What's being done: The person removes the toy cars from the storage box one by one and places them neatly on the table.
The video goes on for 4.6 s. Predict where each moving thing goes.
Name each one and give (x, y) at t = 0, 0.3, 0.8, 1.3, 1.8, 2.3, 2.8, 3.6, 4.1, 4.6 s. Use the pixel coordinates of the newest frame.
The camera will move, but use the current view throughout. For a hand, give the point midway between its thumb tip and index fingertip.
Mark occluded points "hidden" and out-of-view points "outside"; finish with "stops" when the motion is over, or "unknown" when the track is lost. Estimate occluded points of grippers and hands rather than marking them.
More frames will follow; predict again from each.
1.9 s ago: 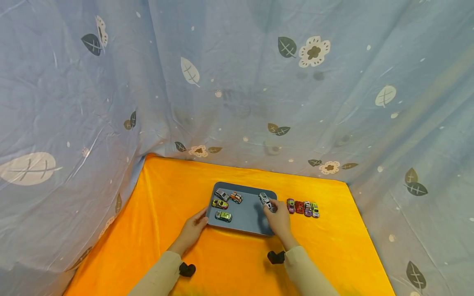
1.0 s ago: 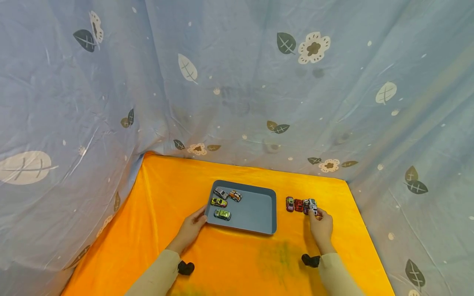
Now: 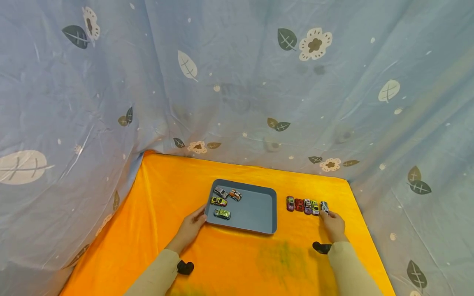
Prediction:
right hand: (328, 213) (328, 212) (328, 212) (328, 213) (329, 212) (313, 201) (285, 196) (243, 204) (227, 209) (223, 214)

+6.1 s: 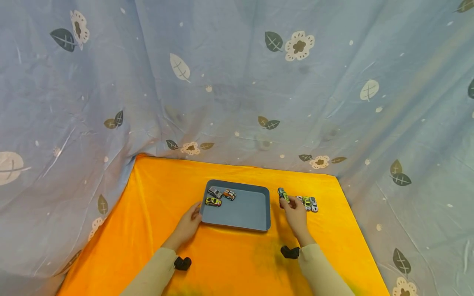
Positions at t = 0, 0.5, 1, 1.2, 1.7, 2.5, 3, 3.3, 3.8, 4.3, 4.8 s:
green toy car: (284, 196) (290, 210) (287, 214) stops
right hand: (285, 198) (293, 212) (289, 217) (288, 218) (285, 217) (286, 217) (286, 217) (287, 215) (284, 201) (254, 195) (235, 197)

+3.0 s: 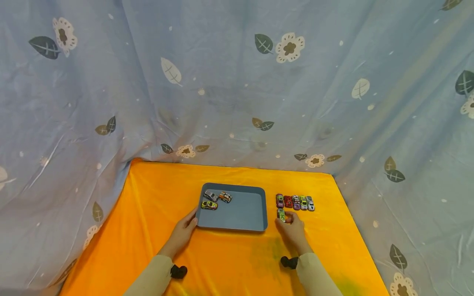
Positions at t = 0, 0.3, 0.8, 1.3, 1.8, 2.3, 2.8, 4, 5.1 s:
orange and white toy car: (225, 197) (225, 197) (225, 197) (225, 197) (225, 197) (225, 197) (226, 197) (238, 197) (280, 201)
right hand: (282, 217) (283, 216) (280, 202) (250, 197) (231, 199) (230, 197) (228, 200) (241, 199) (283, 204)

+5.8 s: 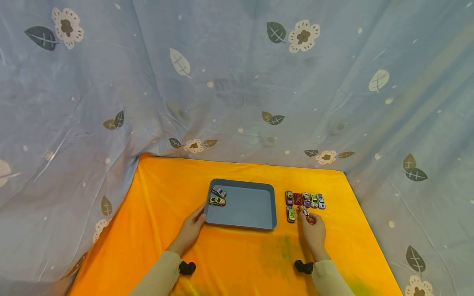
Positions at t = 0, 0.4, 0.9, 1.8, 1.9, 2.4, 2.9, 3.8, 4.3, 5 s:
right hand: (307, 215) (305, 215) (303, 217) (305, 216) (305, 215) (301, 208) (278, 199) (228, 202) (218, 202) (217, 207)

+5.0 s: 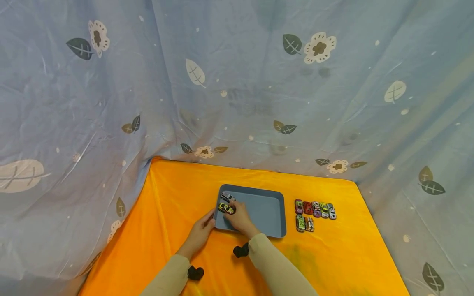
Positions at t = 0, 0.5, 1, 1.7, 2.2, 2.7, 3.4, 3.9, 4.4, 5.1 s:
yellow and black toy car: (226, 209) (227, 213) (239, 214) (272, 201) (299, 206) (313, 212) (322, 222) (319, 222) stops
right hand: (226, 212) (228, 217) (240, 217) (273, 205) (300, 208) (315, 215) (326, 226) stops

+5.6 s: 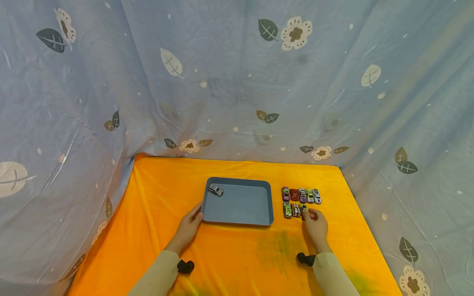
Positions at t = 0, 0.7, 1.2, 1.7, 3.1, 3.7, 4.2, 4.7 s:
right hand: (310, 211) (311, 210) (312, 204) (305, 199) (270, 187) (252, 185) (232, 192) (220, 190)

